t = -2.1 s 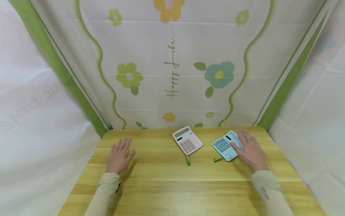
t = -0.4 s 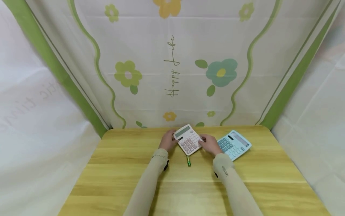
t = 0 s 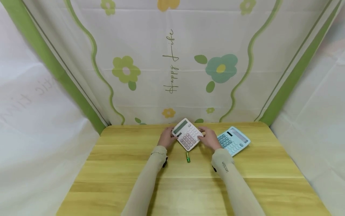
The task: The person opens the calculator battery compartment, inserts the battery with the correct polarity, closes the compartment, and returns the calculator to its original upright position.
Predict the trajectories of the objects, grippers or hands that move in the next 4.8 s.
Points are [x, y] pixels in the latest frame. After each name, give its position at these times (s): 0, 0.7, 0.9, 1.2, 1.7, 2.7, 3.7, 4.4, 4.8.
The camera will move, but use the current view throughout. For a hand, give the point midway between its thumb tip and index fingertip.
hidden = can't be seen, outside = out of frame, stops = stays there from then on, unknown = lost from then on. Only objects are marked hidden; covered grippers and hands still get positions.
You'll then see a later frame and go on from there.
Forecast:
left hand: [176, 133] [176, 134] [175, 131] [176, 131] [173, 121] [177, 128] [178, 136] stops
right hand: [199, 132] [197, 132] [196, 132] [193, 134] [192, 135] [189, 144] [193, 143] stops

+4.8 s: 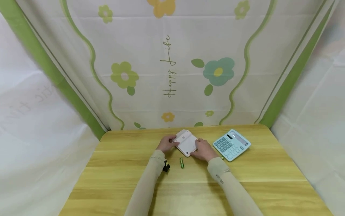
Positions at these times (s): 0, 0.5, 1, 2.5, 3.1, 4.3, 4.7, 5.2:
small pale battery cover: [182, 136] [182, 135] [183, 135] [187, 137] stops
right hand: [194, 149] [194, 148] [194, 148] [197, 144] [199, 143] [190, 141] stops

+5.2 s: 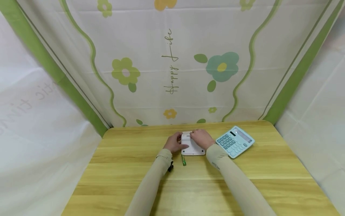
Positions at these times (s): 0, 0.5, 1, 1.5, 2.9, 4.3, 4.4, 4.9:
small pale battery cover: [190, 134] [189, 134] [190, 134] [190, 134] [188, 133] [209, 128] [210, 128] [214, 132]
right hand: [194, 138] [193, 137] [194, 139] [192, 138] [190, 135] [211, 127] [213, 128] [216, 131]

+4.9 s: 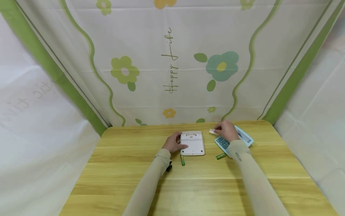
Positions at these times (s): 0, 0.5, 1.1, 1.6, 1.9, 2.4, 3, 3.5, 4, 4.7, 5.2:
green battery: [221, 157] [221, 157] [221, 157] [221, 157] [221, 157] [221, 157] [221, 157] [221, 156] [220, 156] [214, 143] [212, 138]
right hand: [215, 131] [214, 133] [215, 133] [215, 134] [212, 132] [202, 133] [210, 144] [220, 159] [220, 160] [214, 145] [211, 140]

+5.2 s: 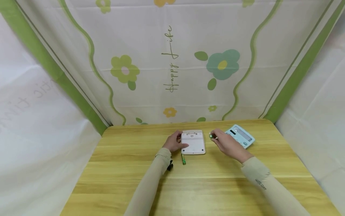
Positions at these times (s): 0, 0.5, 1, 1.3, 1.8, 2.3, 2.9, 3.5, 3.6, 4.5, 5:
green battery: [212, 137] [212, 133] [210, 135] [210, 136] [212, 134] [211, 132] [209, 132] [204, 132] [204, 132] [191, 129] [190, 133]
right hand: [212, 139] [211, 134] [210, 137] [210, 138] [209, 136] [210, 134] [206, 135] [202, 135] [201, 134] [189, 131] [188, 134]

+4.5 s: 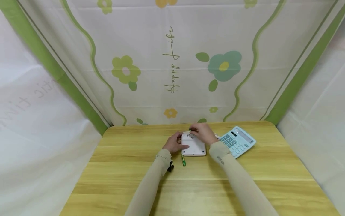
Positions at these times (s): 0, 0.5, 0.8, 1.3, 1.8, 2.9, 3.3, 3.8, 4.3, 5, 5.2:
right hand: [190, 132] [188, 135] [187, 135] [188, 135] [188, 136] [190, 137] [193, 138] [194, 138] [201, 132] [214, 136] [214, 135]

